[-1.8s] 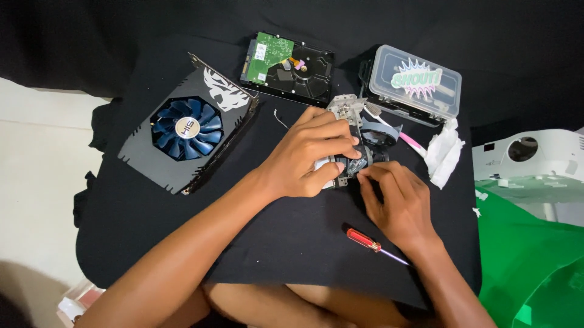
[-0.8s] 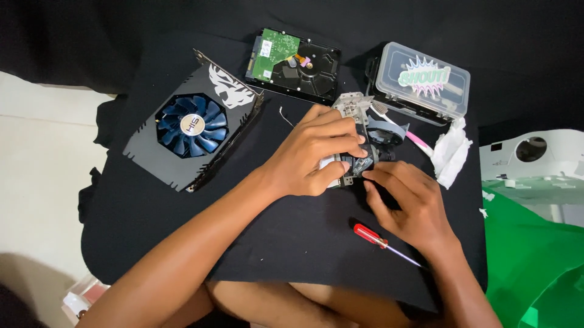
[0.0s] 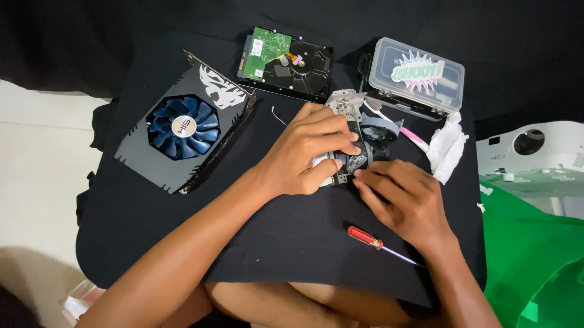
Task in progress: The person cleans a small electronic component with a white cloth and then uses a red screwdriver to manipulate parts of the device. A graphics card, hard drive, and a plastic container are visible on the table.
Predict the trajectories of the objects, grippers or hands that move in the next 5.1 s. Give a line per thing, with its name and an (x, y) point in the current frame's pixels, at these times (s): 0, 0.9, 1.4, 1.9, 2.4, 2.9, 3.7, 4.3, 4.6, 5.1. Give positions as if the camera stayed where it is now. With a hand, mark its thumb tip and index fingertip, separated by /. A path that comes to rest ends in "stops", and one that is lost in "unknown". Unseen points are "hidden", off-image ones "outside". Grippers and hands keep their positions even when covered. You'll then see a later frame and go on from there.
red-handled screwdriver: (378, 244) (378, 244) (378, 244) (378, 244) (378, 244) (378, 246) (487, 104) (491, 126) (487, 127) (497, 134)
right hand: (357, 179)/(360, 179) (361, 180)/(362, 172) (359, 176)/(362, 168) (358, 177)/(359, 171) (356, 180)/(357, 173) (363, 228)/(377, 229) (511, 91)/(519, 68) (529, 111)/(527, 87) (522, 112)/(519, 90) (537, 121)/(533, 96)

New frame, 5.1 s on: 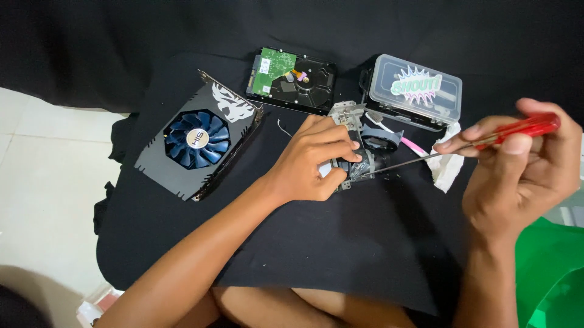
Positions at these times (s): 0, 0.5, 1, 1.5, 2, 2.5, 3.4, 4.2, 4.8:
red-handled screwdriver: (485, 142) (482, 142) (530, 129) (528, 129) (530, 130) (525, 129) (485, 147) (431, 133) (413, 126)
left hand: (338, 163)/(354, 163) (339, 164)/(354, 162) (363, 167)/(367, 157) (366, 162)/(365, 163) (365, 160)/(365, 163) (365, 162)/(368, 160) (347, 177)/(368, 160) (379, 178)/(383, 163) (374, 168)/(376, 171)
right hand: (521, 130)/(519, 107) (513, 133)/(515, 110) (576, 115)/(572, 106) (577, 117)/(572, 108) (578, 117)/(573, 110) (572, 117)/(568, 107) (519, 135)/(530, 123) (428, 114)/(459, 113) (423, 125)/(424, 94)

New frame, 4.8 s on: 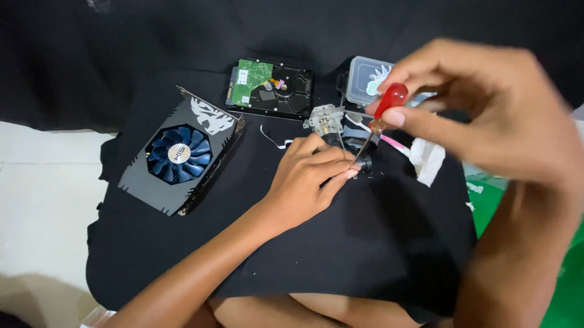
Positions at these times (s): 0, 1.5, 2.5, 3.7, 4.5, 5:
red-handled screwdriver: (377, 126) (364, 126) (372, 127) stops
left hand: (353, 168)/(357, 171) (348, 171)/(362, 167) (349, 170)/(364, 163) (352, 172)/(366, 156) (348, 171)/(366, 163) (348, 172)/(368, 160)
right hand: (385, 124)/(383, 95) (371, 123)/(342, 96) (382, 116)/(349, 92) (370, 121)/(389, 110) (381, 121)/(344, 95) (380, 111)/(347, 94)

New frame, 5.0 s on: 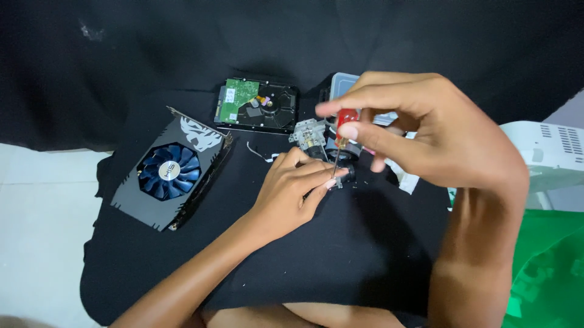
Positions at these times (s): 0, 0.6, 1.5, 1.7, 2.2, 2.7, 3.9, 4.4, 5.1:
red-handled screwdriver: (341, 141) (354, 140) (350, 140) (347, 143) (344, 149) (350, 144) (344, 149) (350, 145) (412, 99)
right hand: (344, 128)/(315, 114) (367, 127)/(334, 112) (339, 140)/(350, 127) (357, 135)/(336, 113) (356, 140)/(331, 121) (336, 137)/(358, 138) (339, 149)/(338, 133) (341, 141)/(355, 130) (402, 78)/(418, 80)

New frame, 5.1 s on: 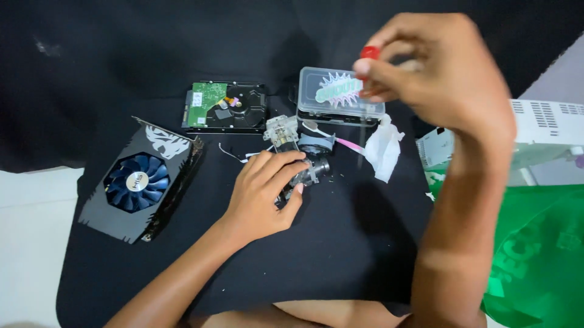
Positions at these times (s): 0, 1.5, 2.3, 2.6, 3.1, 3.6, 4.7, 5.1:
red-handled screwdriver: (367, 87) (347, 67) (364, 51) (360, 31) (359, 24) (355, 25) (355, 37) (353, 41)
left hand: (300, 184)/(307, 166) (302, 177)/(304, 171) (275, 165)/(269, 165) (261, 149)/(261, 144) (259, 148)/(262, 140) (249, 143)/(251, 136) (258, 145)/(264, 132) (261, 146)/(268, 131)
right hand: (353, 67)/(369, 67) (348, 24)/(363, 35) outside/(385, 2) outside outside outside outside/(390, 9) outside/(387, 11)

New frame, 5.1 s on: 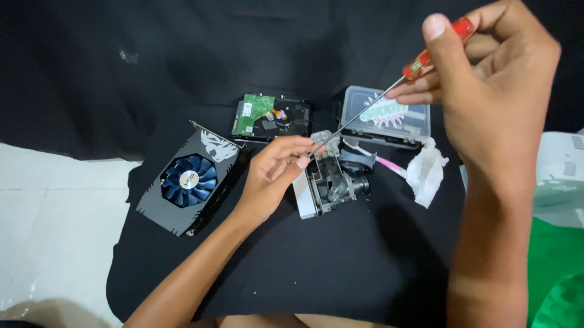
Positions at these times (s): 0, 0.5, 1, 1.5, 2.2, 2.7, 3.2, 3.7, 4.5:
red-handled screwdriver: (414, 69) (410, 73) (406, 77) (358, 116) (332, 137) (331, 141) (334, 145) (334, 149) (336, 154)
left hand: (307, 159)/(315, 145) (309, 164)/(316, 150) (305, 160)/(317, 153) (327, 187)/(328, 192) (326, 192)/(324, 194) (326, 195)/(324, 196) (326, 196)/(325, 198) (329, 196)/(323, 201) (327, 196)/(340, 197)
right hand: (431, 17)/(453, 44) (426, 22)/(442, 45) (418, 25)/(438, 49) (345, 80)/(380, 86) (311, 113)/(347, 106) (312, 120)/(340, 107) (338, 136)/(318, 110) (317, 145)/(320, 116) (328, 152)/(324, 143)

